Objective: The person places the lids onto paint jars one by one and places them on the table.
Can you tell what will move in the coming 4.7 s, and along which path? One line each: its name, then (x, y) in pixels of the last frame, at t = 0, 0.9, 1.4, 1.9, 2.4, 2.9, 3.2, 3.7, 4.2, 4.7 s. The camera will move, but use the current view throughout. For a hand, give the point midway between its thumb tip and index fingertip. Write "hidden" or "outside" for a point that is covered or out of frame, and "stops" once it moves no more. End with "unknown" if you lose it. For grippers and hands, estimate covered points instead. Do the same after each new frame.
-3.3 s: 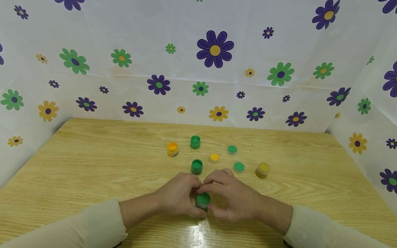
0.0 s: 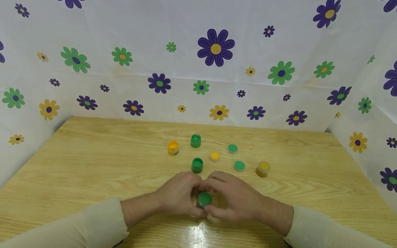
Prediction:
dark green jar lid: (205, 198) (205, 198) (205, 199) (205, 198) (204, 198) (206, 199) (206, 197) (207, 202) (208, 196) (210, 190)
dark green paint jar: (203, 203) (204, 202) (204, 201) (204, 201) (204, 202) (205, 202) (204, 200) (205, 204) (207, 198) (209, 192)
left hand: (200, 202) (201, 201) (200, 199) (200, 198) (199, 200) (200, 200) (201, 198) (201, 202) (202, 196) (201, 191)
right hand: (196, 195) (198, 195) (198, 195) (197, 194) (196, 194) (199, 196) (198, 193) (197, 200) (200, 193) (202, 187)

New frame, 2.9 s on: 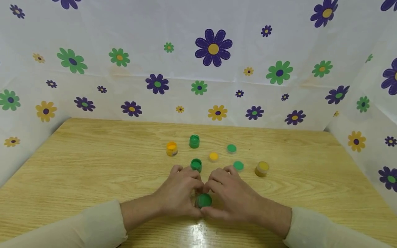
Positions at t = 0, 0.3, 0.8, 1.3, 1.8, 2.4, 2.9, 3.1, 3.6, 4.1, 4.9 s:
dark green jar lid: (205, 200) (204, 198) (205, 203) (207, 197) (209, 190) (233, 184) (256, 187) stops
dark green paint jar: (203, 203) (203, 201) (204, 205) (205, 199) (208, 193) (232, 187) (255, 190) stops
green paint jar: (196, 165) (196, 165) (196, 165) (196, 165) (196, 165) (196, 165) (196, 165) (196, 165) (196, 166) (196, 166) (196, 174)
light green jar lid: (238, 165) (238, 165) (238, 165) (238, 165) (238, 165) (238, 165) (238, 165) (238, 165) (238, 165) (239, 165) (217, 175)
left hand: (199, 201) (200, 199) (200, 203) (201, 197) (200, 192) (193, 181) (188, 167) (189, 165) (192, 164) (191, 167) (191, 173)
right hand: (197, 197) (197, 194) (196, 201) (199, 194) (201, 188) (223, 184) (244, 186) (245, 183) (233, 163) (229, 164) (207, 175)

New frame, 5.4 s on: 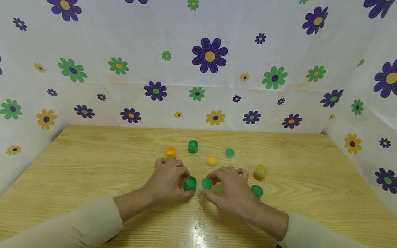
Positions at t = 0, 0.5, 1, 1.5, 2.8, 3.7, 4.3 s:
green paint jar: (190, 184) (194, 193) (197, 196) stops
light green jar lid: (207, 183) (204, 189) (202, 192) (201, 193) (200, 195) stops
left hand: (185, 183) (190, 191) (193, 195) (193, 193) stops
right hand: (198, 183) (197, 188) (195, 191) (195, 192) (196, 193) (192, 192) (191, 193)

